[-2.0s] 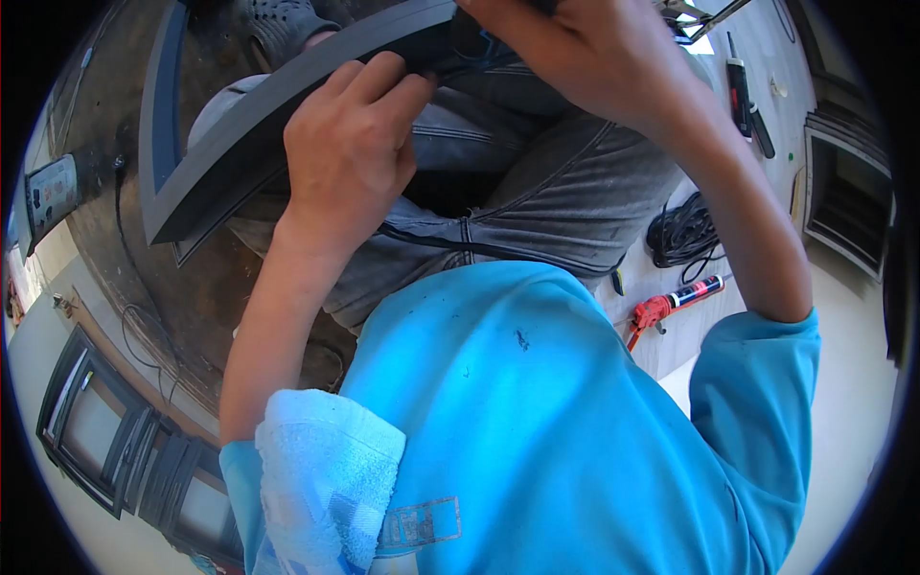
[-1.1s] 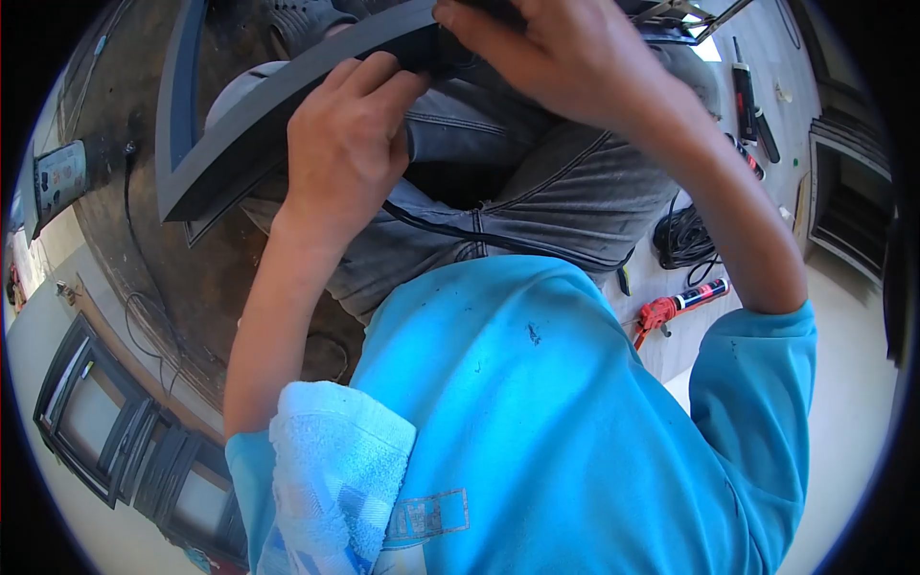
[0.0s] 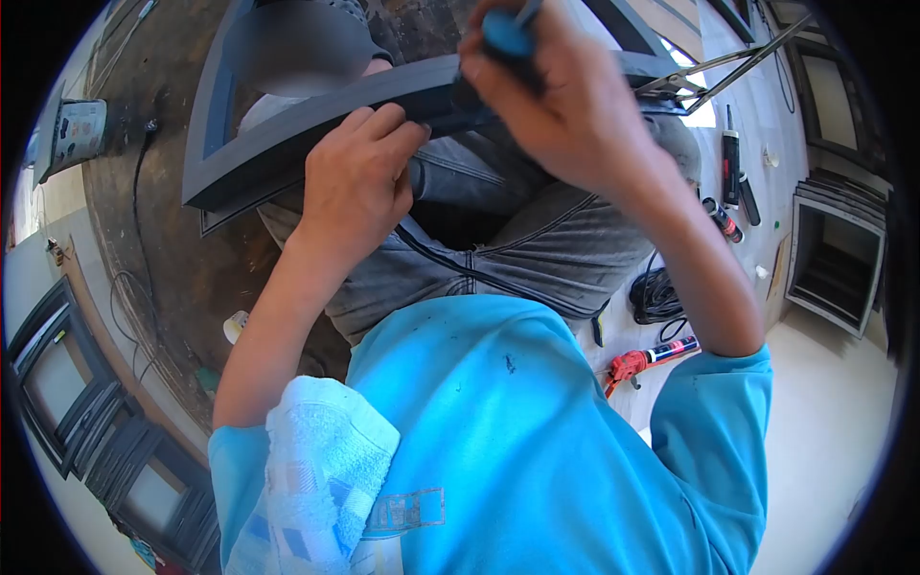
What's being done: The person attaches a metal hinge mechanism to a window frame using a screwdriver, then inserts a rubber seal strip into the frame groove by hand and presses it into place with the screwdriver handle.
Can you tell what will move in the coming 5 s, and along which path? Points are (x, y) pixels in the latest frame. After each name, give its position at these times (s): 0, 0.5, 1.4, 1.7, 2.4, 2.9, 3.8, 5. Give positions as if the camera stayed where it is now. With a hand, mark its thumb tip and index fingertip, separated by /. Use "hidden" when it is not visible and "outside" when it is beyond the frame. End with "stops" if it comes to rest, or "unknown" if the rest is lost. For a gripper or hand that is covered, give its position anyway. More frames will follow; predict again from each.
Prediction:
blue and black screwdriver: (506, 34) (501, 50) (460, 94) (471, 94) (504, 94) (527, 95) (491, 114) (423, 122)
black rubber seal strip: (428, 129) (432, 133) (423, 134) (414, 137) (405, 139) (461, 125) (379, 145) (412, 137)
dark gray window frame: (410, 89) (415, 87) (402, 89) (392, 93) (383, 92) (403, 81) (403, 99) (375, 103)
left hand: (391, 154)/(421, 133) (404, 149)/(428, 131) (399, 148)/(423, 131) (390, 148)/(405, 136) (384, 151)/(398, 133) (450, 133)/(459, 118) (364, 151)/(367, 123) (385, 149)/(411, 131)
right hand: (481, 59)/outside (485, 82)/(489, 39) (454, 84)/(459, 31) (440, 29)/outside (442, 15)/outside (556, 47)/(564, 13) (511, 60)/(513, 22) (425, 48)/outside

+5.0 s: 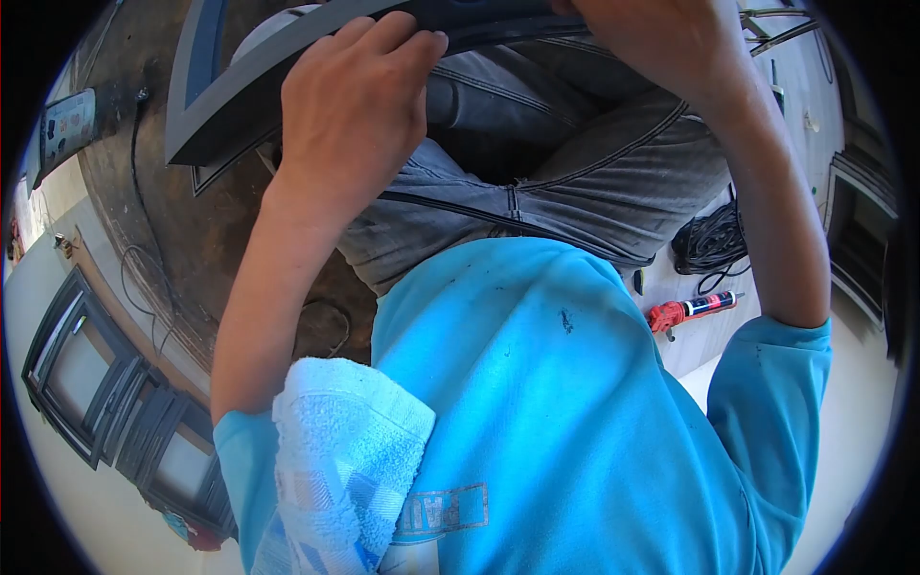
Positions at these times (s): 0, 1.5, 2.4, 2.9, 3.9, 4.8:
blue and black screwdriver: (474, 6) (489, 1) (475, 2) hidden hidden (654, 75)
black rubber seal strip: (446, 46) (429, 47) (415, 56) (398, 57) (391, 63) (501, 32)
dark gray window frame: (395, 7) (388, 7) (395, 7) (363, 18) (377, 21) outside
left hand: (412, 62)/(445, 38) (393, 66)/(422, 46) (386, 68)/(409, 47) (371, 72)/(392, 53) (363, 84)/(380, 66) (481, 39)/(495, 26)
right hand: outside outside outside outside outside (654, 47)/(649, 21)

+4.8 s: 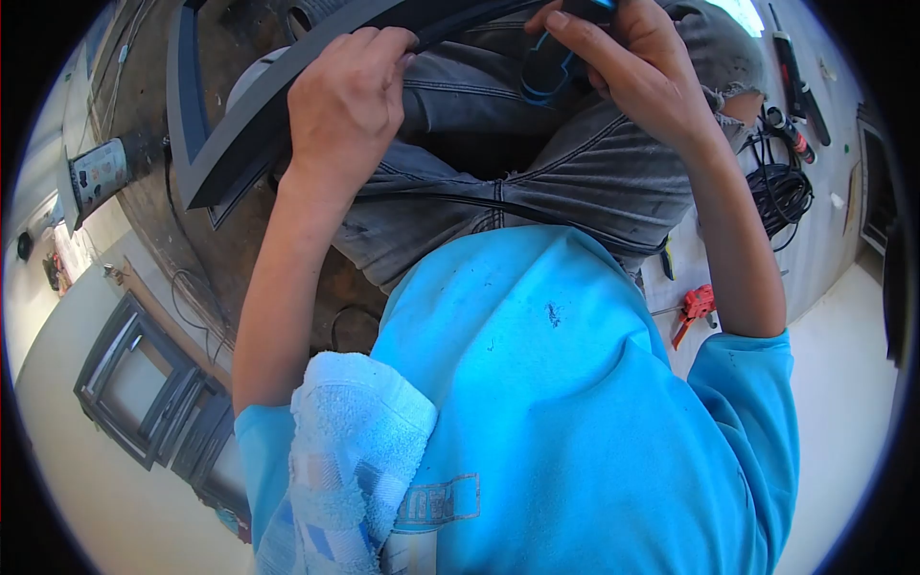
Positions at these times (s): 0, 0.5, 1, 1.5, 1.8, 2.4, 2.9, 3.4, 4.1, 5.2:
blue and black screwdriver: (568, 36) (528, 59) (536, 26) (719, 95) (751, 138) (730, 164) (708, 140) (746, 183) (763, 187) (612, 79)
black rubber seal strip: (418, 43) (414, 49) (413, 31) (582, 53) (656, 89) (641, 122) (618, 89) (605, 79) (584, 83) (550, 91)
dark gray window frame: (388, 11) (391, 14) outside outside (681, 9) (683, 45) (664, 15) (634, 11) (534, 3) (468, 6)
left hand: (401, 55)/(411, 40) (392, 61)/(406, 47) (388, 42)/(405, 26) (546, 77)/(571, 44) (622, 106)/(648, 81) (614, 118)/(637, 105) (601, 77)/(613, 62) (579, 72)/(593, 50) (557, 98)/(577, 78) (530, 98)/(530, 84)
right hand: (549, 6)/outside (499, 47)/(501, 37) outside (708, 24)/(685, 31) (753, 73)/(722, 68) (738, 103)/(710, 97) (727, 59)/(698, 70) (710, 182)/(704, 161) unknown

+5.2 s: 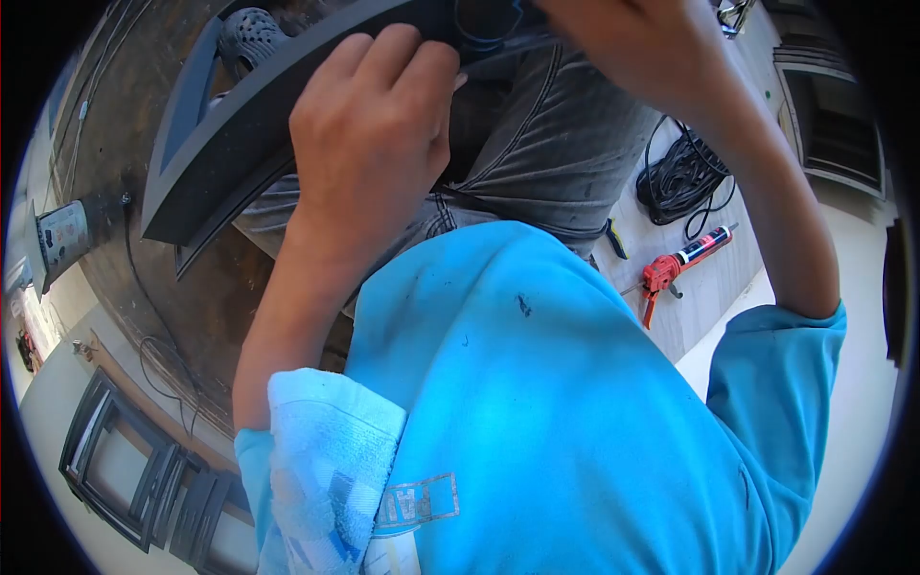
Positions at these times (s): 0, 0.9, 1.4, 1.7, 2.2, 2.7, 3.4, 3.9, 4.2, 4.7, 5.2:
blue and black screwdriver: (492, 17) hidden hidden hidden (427, 31) (469, 6) (441, 14) (425, 21) (385, 15) (377, 31) (368, 39)
black rubber seal strip: (463, 65) (444, 69) (433, 70) (421, 75) (412, 84) (412, 80) (375, 88) (378, 90) (384, 93) stops
dark gray window frame: (395, 11) (386, 21) (374, 22) (368, 26) (365, 31) (382, 26) (338, 42) (325, 44) (330, 51) stops
left hand: (449, 75)/(446, 61) (428, 85)/(429, 70) (422, 85)/(412, 71) (417, 95)/(401, 94) (409, 100)/(393, 96) (406, 97)/(397, 89) (341, 115)/(364, 84) (331, 115)/(362, 89) (360, 114)/(369, 95) (366, 113)/(367, 100) (369, 113)/(367, 98)

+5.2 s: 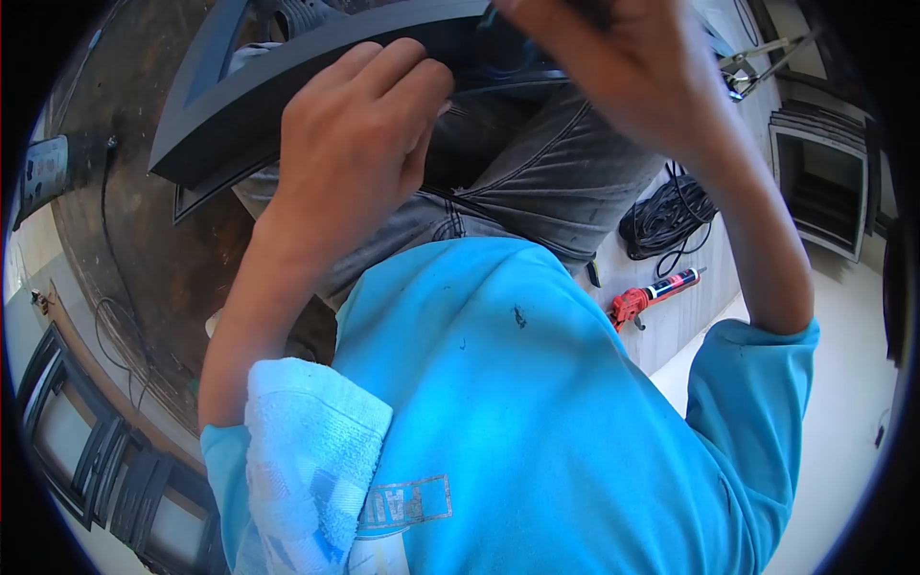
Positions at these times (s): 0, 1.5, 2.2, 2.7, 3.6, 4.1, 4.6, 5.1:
blue and black screwdriver: (510, 29) hidden (417, 36) (418, 0) (378, 36) (372, 31) (379, 12) (372, 11)
black rubber seal strip: (454, 88) (400, 93) (397, 93) (360, 90) (376, 99) stops
dark gray window frame: (424, 24) (387, 40) (381, 39) (360, 38) (354, 51) (355, 50) (359, 49) (369, 45)
left hand: (434, 97)/(442, 82) (378, 107)/(385, 92) (381, 109)/(384, 94) (329, 111)/(342, 89) (361, 115)/(358, 105) (363, 119)/(360, 106) (368, 122)/(359, 112) (366, 116)/(363, 101)

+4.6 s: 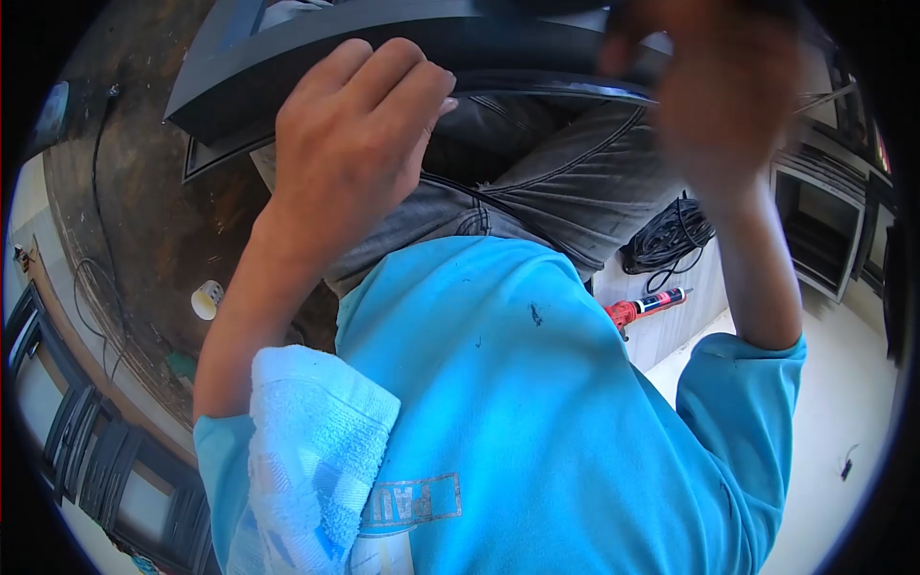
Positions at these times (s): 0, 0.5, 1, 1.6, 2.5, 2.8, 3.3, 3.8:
blue and black screwdriver: (546, 7) (538, 3) outside outside outside outside outside outside
black rubber seal strip: (457, 86) (456, 84) (458, 83) (432, 79) (418, 77) (411, 81) (406, 76) (411, 70)
dark gray window frame: (446, 27) (460, 25) (464, 24) (435, 22) (429, 17) (414, 21) (415, 16) (409, 14)
left hand: (435, 107)/(435, 96) (435, 100)/(442, 85) (434, 99)/(444, 86) (384, 108)/(415, 85) (369, 96)/(394, 82) (395, 103)/(396, 81) (390, 92)/(392, 77) (388, 91)/(396, 73)

